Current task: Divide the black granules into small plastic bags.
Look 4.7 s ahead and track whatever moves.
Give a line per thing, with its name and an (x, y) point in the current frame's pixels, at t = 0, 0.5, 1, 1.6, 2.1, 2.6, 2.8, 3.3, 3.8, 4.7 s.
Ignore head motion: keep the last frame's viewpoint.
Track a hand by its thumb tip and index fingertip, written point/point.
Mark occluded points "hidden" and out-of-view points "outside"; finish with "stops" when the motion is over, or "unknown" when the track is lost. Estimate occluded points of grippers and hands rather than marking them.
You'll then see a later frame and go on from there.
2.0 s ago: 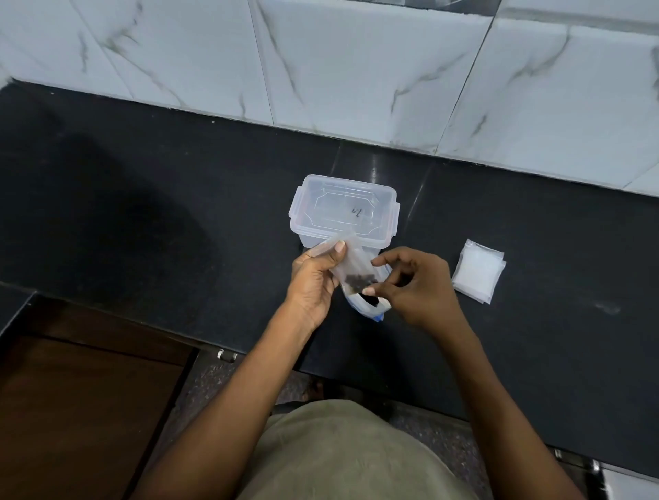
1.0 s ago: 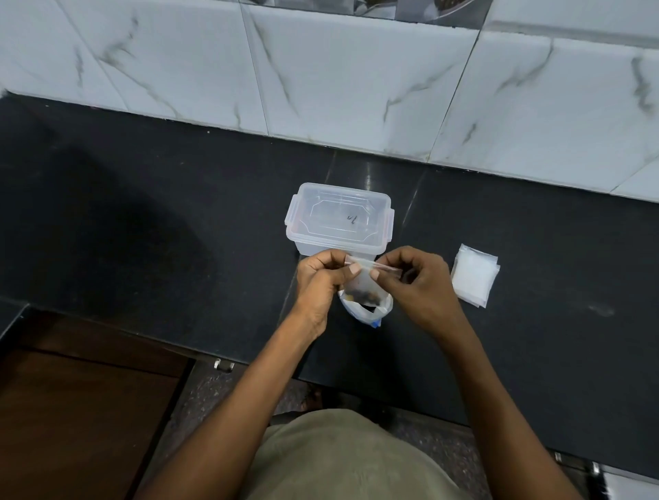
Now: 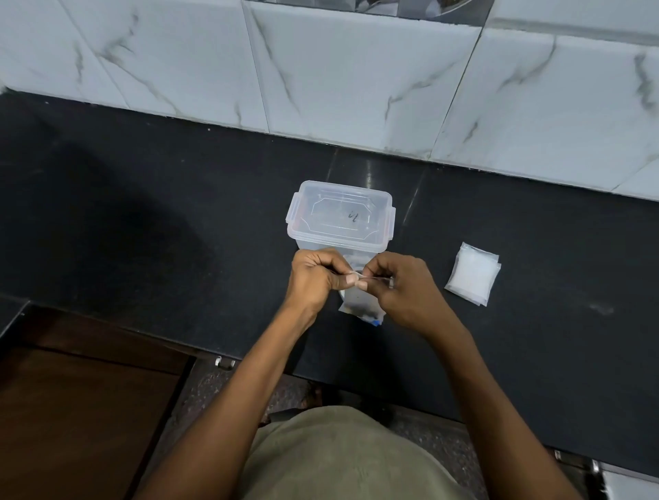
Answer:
small clear zip bag: (360, 297) (351, 287) (355, 286) (331, 298) (256, 271) (214, 264) (216, 260) (221, 261) (227, 267) (227, 267)
plastic bag of black granules: (368, 309) (368, 309) (368, 309) (368, 309) (368, 309) (368, 309) (368, 309) (368, 309) (367, 287) (367, 287)
left hand: (353, 286)/(352, 276) (338, 275)/(336, 265) (333, 276)/(334, 267) (312, 275)/(314, 277) (241, 289)/(239, 270) (210, 283)/(206, 268) (219, 286)/(224, 277) (232, 288)/(235, 274) (335, 287)/(345, 270) (350, 290)/(356, 279)
right hand: (358, 282)/(363, 284) (369, 280)/(370, 281) (378, 283)/(381, 285) (337, 299)/(343, 288) (270, 272)/(274, 268) (235, 273)/(245, 252) (234, 286)/(242, 263) (244, 282)/(246, 277) (413, 265)/(410, 254) (465, 296)/(466, 282)

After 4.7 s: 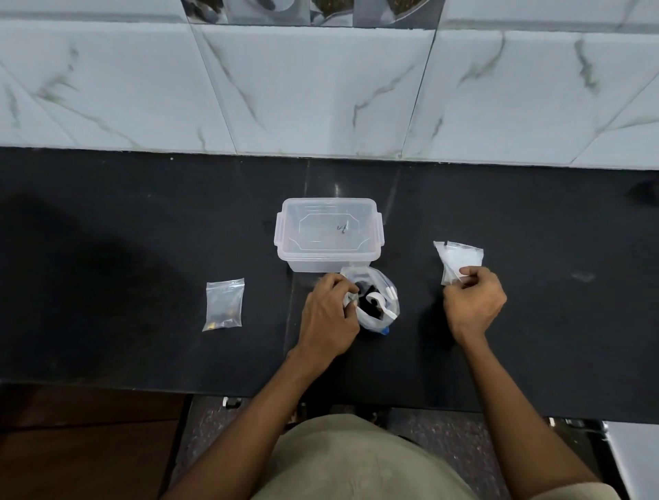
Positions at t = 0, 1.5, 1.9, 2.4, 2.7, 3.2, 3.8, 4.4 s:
small clear zip bag: (459, 262) (329, 287) (328, 292) (331, 302) (329, 309) (336, 312) (333, 304) (339, 293)
plastic bag of black granules: (373, 299) (336, 289) (336, 289) (336, 289) (336, 289) (336, 289) (336, 289) (360, 293)
left hand: (352, 303)/(356, 291) (336, 299)/(335, 286) (330, 308)/(337, 297) (333, 320)/(348, 301) (330, 332)/(341, 326) (331, 334)/(344, 332) (345, 334)/(352, 310) (367, 307)/(344, 297)
right hand: (462, 288)/(460, 274) (351, 294)/(348, 289) (347, 293)/(341, 288) (338, 300)/(328, 292) (338, 305)/(331, 311) (332, 309)/(327, 304) (349, 296)/(342, 290) (391, 317)/(391, 317)

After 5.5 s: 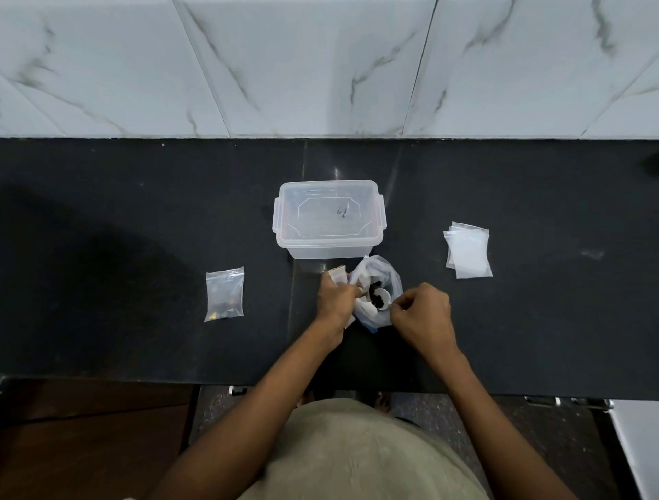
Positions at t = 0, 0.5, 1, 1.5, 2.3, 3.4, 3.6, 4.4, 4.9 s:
small clear zip bag: (340, 282) (340, 282) (335, 274) (347, 272) (350, 264) (323, 284) (322, 288) (329, 288) (324, 281)
white plastic scoop: (383, 299) (380, 297) (377, 298) (374, 259) (356, 256) (363, 286) (365, 292) (372, 298) (368, 286)
plastic bag of black granules: (375, 293) (374, 291) (369, 290) (372, 299) (372, 299) (356, 285) (356, 289) (363, 289) (355, 291)
left hand: (363, 291)/(352, 278) (359, 296)/(360, 284) (353, 288)/(335, 272) (364, 275)/(342, 259) (382, 264)/(352, 247) (348, 284)/(307, 280) (339, 293)/(310, 290) (352, 296)/(337, 281) (341, 287)/(320, 278)
right hand: (400, 310)/(395, 318) (397, 311)/(396, 320) (395, 306)/(396, 310) (393, 265)/(396, 272) (381, 277)/(386, 278) (377, 297)/(377, 302) (378, 303)/(379, 308) (390, 303)/(389, 311) (385, 290)/(388, 297)

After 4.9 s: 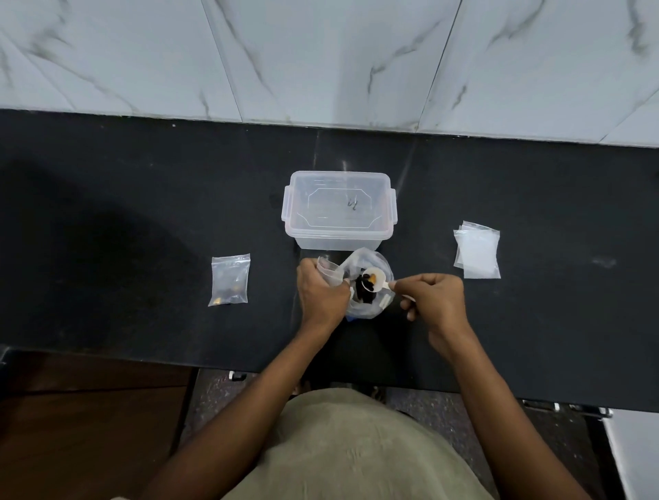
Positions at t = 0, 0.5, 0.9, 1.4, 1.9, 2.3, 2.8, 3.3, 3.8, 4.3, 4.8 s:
small clear zip bag: (331, 272) (342, 272) (342, 269) (315, 258) (330, 267) (342, 264) (342, 264) (346, 271) (350, 274) (349, 275) (337, 286)
white plastic scoop: (376, 280) (344, 266) (344, 262) (371, 278) (360, 292) stops
plastic bag of black granules: (367, 283) (352, 293) stops
left hand: (347, 280)/(327, 269) (361, 266)/(337, 261) (364, 268)/(338, 260) (327, 265)/(334, 238) (336, 252)/(333, 244) (336, 247)/(342, 247) (332, 247)/(342, 248) (343, 251)/(348, 251) (344, 262)/(343, 264) (341, 266)/(340, 263) (338, 283)/(336, 274)
right hand: (392, 285)/(395, 293) (366, 278)/(367, 279) (369, 279)/(372, 279) (388, 284)/(385, 289) (368, 280)/(375, 275) (357, 267)/(361, 267) (354, 269)/(360, 270) (356, 259)/(361, 249) (355, 261)/(359, 263) (356, 269)/(363, 267) (341, 283)/(346, 286)

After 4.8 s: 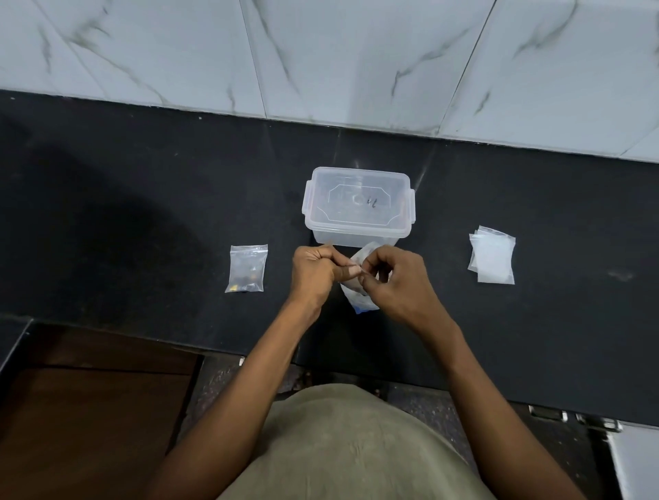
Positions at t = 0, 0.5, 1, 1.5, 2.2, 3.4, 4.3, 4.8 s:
small clear zip bag: (355, 277) (348, 276) (340, 273) (341, 272) (261, 258) (245, 272) (249, 257) (249, 257)
left hand: (356, 275)/(355, 266) (344, 268)/(345, 265) (325, 261)/(328, 253) (335, 260)/(338, 258) (248, 239)/(249, 243) (246, 291)/(244, 271) (305, 260)/(316, 242) (376, 277)/(384, 256)
right hand: (359, 275)/(365, 278) (358, 275)/(361, 276) (364, 275)/(366, 279) (353, 276)/(360, 270) (324, 267)/(330, 270) (254, 284)/(264, 268) (335, 258)/(329, 245) (463, 269)/(479, 259)

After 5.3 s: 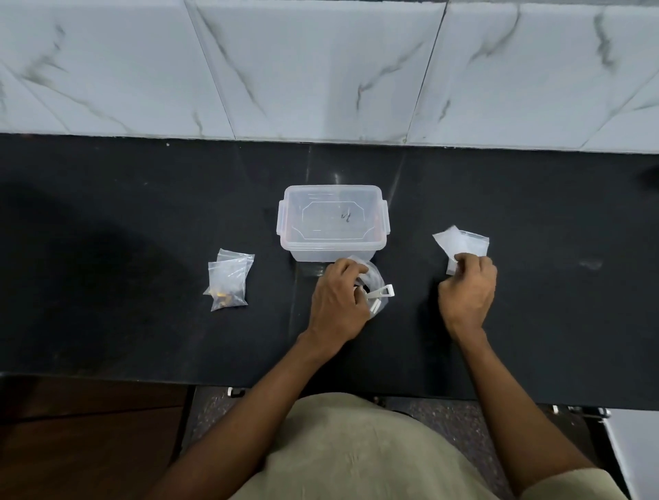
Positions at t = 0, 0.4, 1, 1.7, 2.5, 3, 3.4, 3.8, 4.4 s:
small clear zip bag: (454, 247) (362, 251) (335, 281) (321, 286) (322, 292) (317, 288) (312, 286) (304, 285) (304, 290)
plastic bag of black granules: (370, 288) (370, 288) (370, 288) (370, 288) (370, 288) (356, 293) (357, 296) (354, 297) (353, 301)
left hand: (358, 289)/(365, 272) (366, 273)/(362, 245) (331, 273)/(325, 266) (325, 280)/(319, 271) (332, 312)/(335, 291) (351, 295)/(326, 298) (337, 311)/(336, 297) (352, 288)/(324, 293) (337, 319)/(340, 302)
right hand: (462, 277)/(458, 261) (383, 282)/(381, 269) (352, 299)/(347, 279) (339, 282)/(340, 281) (334, 296)/(320, 286) (386, 305)/(385, 308) (386, 310)/(391, 317) (379, 311)/(383, 317) (377, 317)/(379, 323)

